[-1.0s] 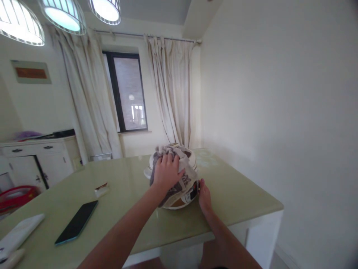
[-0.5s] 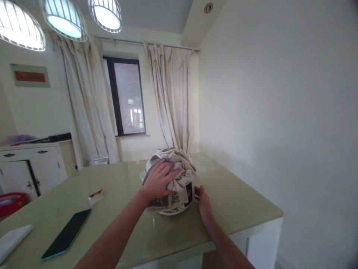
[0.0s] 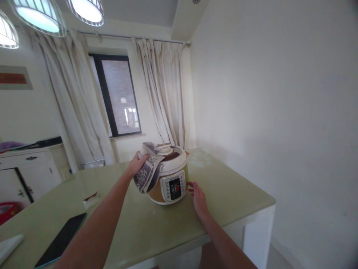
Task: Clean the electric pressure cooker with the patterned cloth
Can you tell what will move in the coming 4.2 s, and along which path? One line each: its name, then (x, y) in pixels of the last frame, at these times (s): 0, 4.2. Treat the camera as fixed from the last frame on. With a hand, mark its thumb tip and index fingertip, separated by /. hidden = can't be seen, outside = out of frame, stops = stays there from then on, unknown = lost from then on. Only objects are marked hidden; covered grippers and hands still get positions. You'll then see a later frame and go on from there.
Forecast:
pressure cooker lid: (169, 157) (163, 164)
right hand: (194, 182)/(188, 182) (157, 147)/(156, 150)

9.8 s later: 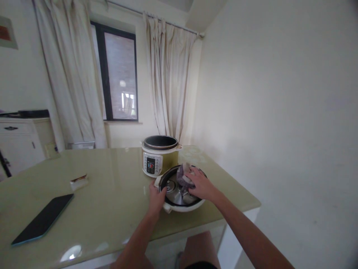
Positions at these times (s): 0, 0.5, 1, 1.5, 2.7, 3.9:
patterned cloth: (185, 177) (171, 184) (188, 178) (179, 190) (173, 190) (188, 178)
left hand: (163, 187)/(155, 179) (161, 189)/(158, 179) (164, 187)/(155, 175) (164, 184)/(154, 173) stops
right hand: (188, 191)/(184, 176) (174, 198)/(169, 180) (190, 188)/(187, 175) (180, 204)/(180, 190) (168, 195)/(170, 186) (178, 169)/(180, 166)

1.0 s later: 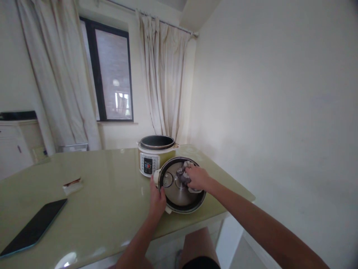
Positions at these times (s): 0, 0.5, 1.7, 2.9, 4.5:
patterned cloth: (186, 176) (177, 188) (171, 188) (187, 176) (178, 181)
left hand: (162, 186)/(153, 175) (162, 183)/(152, 173) (161, 184)/(154, 172) (162, 183)/(154, 171) (175, 179)/(182, 170)
right hand: (188, 186)/(185, 173) (179, 202)/(179, 188) (167, 194)/(168, 185) (176, 167)/(178, 165) unknown

